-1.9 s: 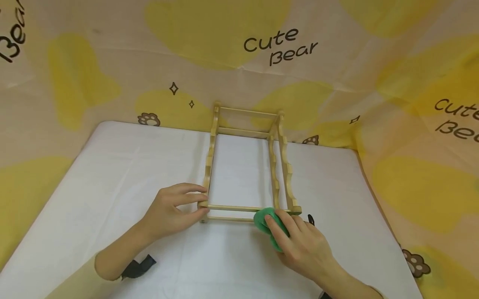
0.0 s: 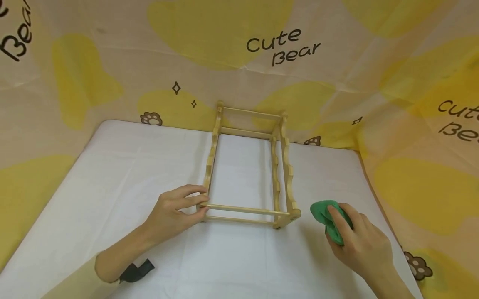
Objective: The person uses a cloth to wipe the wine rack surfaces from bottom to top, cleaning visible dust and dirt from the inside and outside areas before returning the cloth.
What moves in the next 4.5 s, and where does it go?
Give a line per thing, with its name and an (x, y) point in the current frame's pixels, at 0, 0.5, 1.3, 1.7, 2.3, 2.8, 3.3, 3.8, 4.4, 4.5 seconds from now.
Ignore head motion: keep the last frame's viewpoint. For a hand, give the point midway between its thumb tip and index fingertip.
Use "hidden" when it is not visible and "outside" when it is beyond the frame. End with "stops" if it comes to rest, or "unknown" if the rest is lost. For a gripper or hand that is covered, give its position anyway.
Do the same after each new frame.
wooden wine rack: (248, 166) (247, 172) (255, 178) (254, 177) (252, 172) (255, 168) (258, 164) stops
green cloth: (330, 218) (333, 209) (339, 206) (339, 205) (335, 204) (335, 204) (333, 203) (331, 202) stops
left hand: (203, 206) (194, 202) (192, 174) (191, 165) (189, 152) (192, 140) (196, 126) (199, 154) (213, 197) (215, 199)
right hand: (329, 218) (332, 209) (339, 205) (338, 204) (335, 202) (335, 202) (333, 202) (331, 201) stops

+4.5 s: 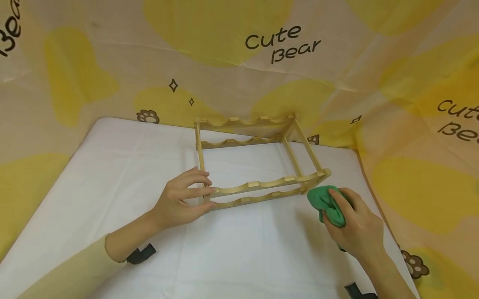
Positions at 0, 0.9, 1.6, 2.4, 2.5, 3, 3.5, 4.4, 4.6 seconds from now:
wooden wine rack: (256, 162) (256, 159) (256, 154) stops
green cloth: (327, 203) (319, 205) (307, 205) (299, 203) (297, 202) (289, 202) (276, 201) (249, 202) (241, 201)
left hand: (212, 199) (204, 188) (200, 178) (198, 172) stops
right hand: (327, 202) (318, 205) (306, 206) (298, 206) (298, 206) (288, 204) (275, 204) (246, 203) (239, 201)

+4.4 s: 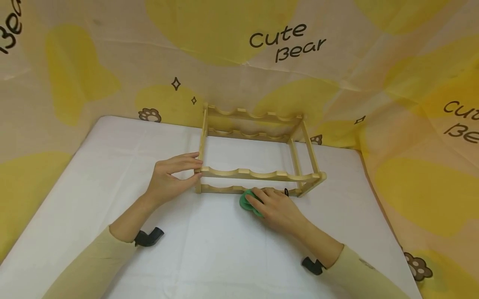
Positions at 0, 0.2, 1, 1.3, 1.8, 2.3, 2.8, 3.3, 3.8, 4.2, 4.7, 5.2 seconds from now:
green cloth: (251, 202) (244, 201) (214, 198) (210, 197) (231, 199) (257, 199) (274, 202) (295, 201) (303, 203) (315, 198) (329, 189) (326, 189)
right hand: (249, 203) (241, 202) (211, 198) (208, 197) (228, 200) (256, 199) (274, 202) (295, 203) (305, 204) (317, 199) (331, 189) (326, 189)

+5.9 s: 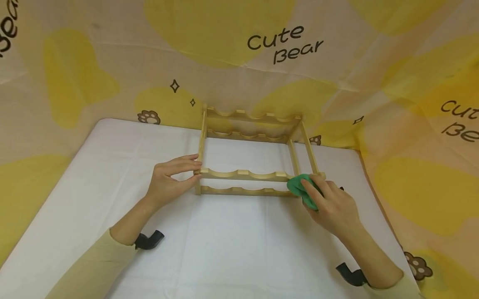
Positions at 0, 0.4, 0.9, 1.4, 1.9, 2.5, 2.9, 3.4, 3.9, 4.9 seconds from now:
green cloth: (302, 189) (298, 190) (286, 189) (274, 189) (250, 190) (224, 187) (214, 185) (231, 188) (251, 189) (294, 190)
right hand: (302, 189) (297, 189) (285, 189) (271, 192) (247, 194) (220, 189) (210, 187) (229, 191) (249, 191) (293, 191)

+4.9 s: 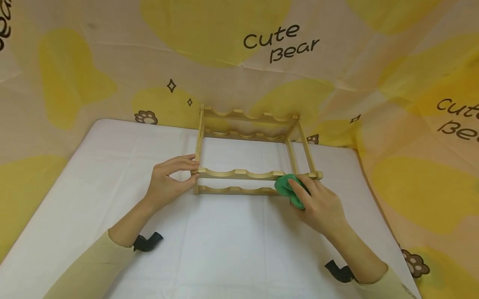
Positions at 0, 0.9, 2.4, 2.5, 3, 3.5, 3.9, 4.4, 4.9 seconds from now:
wooden wine rack: (253, 153) (254, 153) (258, 169) (258, 171) (260, 177) (260, 179) (260, 179) (258, 178) (251, 175)
green cloth: (291, 189) (317, 189) (345, 202) (345, 201) (345, 198) (347, 195) stops
left hand: (195, 173) (194, 174) (187, 169) (187, 169) (187, 161) (189, 151) (192, 143) (194, 135) (195, 124)
right hand: (290, 189) (317, 188) (346, 202) (346, 201) (346, 197) (349, 195) stops

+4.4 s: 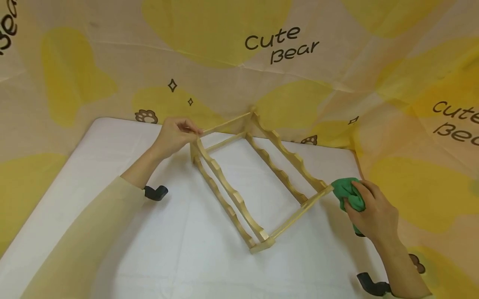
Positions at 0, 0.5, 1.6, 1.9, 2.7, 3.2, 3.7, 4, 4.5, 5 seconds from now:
wooden wine rack: (257, 178) (251, 175) (250, 175) (250, 175) (249, 174) (247, 169) (240, 163) stops
green cloth: (349, 193) (346, 192) (344, 195) (343, 196) (342, 197) (339, 199) (334, 203) (327, 207) (313, 221) (296, 236)
left hand: (195, 134) (196, 123) (238, 223) (246, 244) (230, 237) (215, 226) (197, 209) (194, 207) stops
right hand: (350, 192) (347, 192) (345, 194) (344, 195) (343, 196) (340, 198) (336, 203) (328, 207) (313, 223) (295, 242)

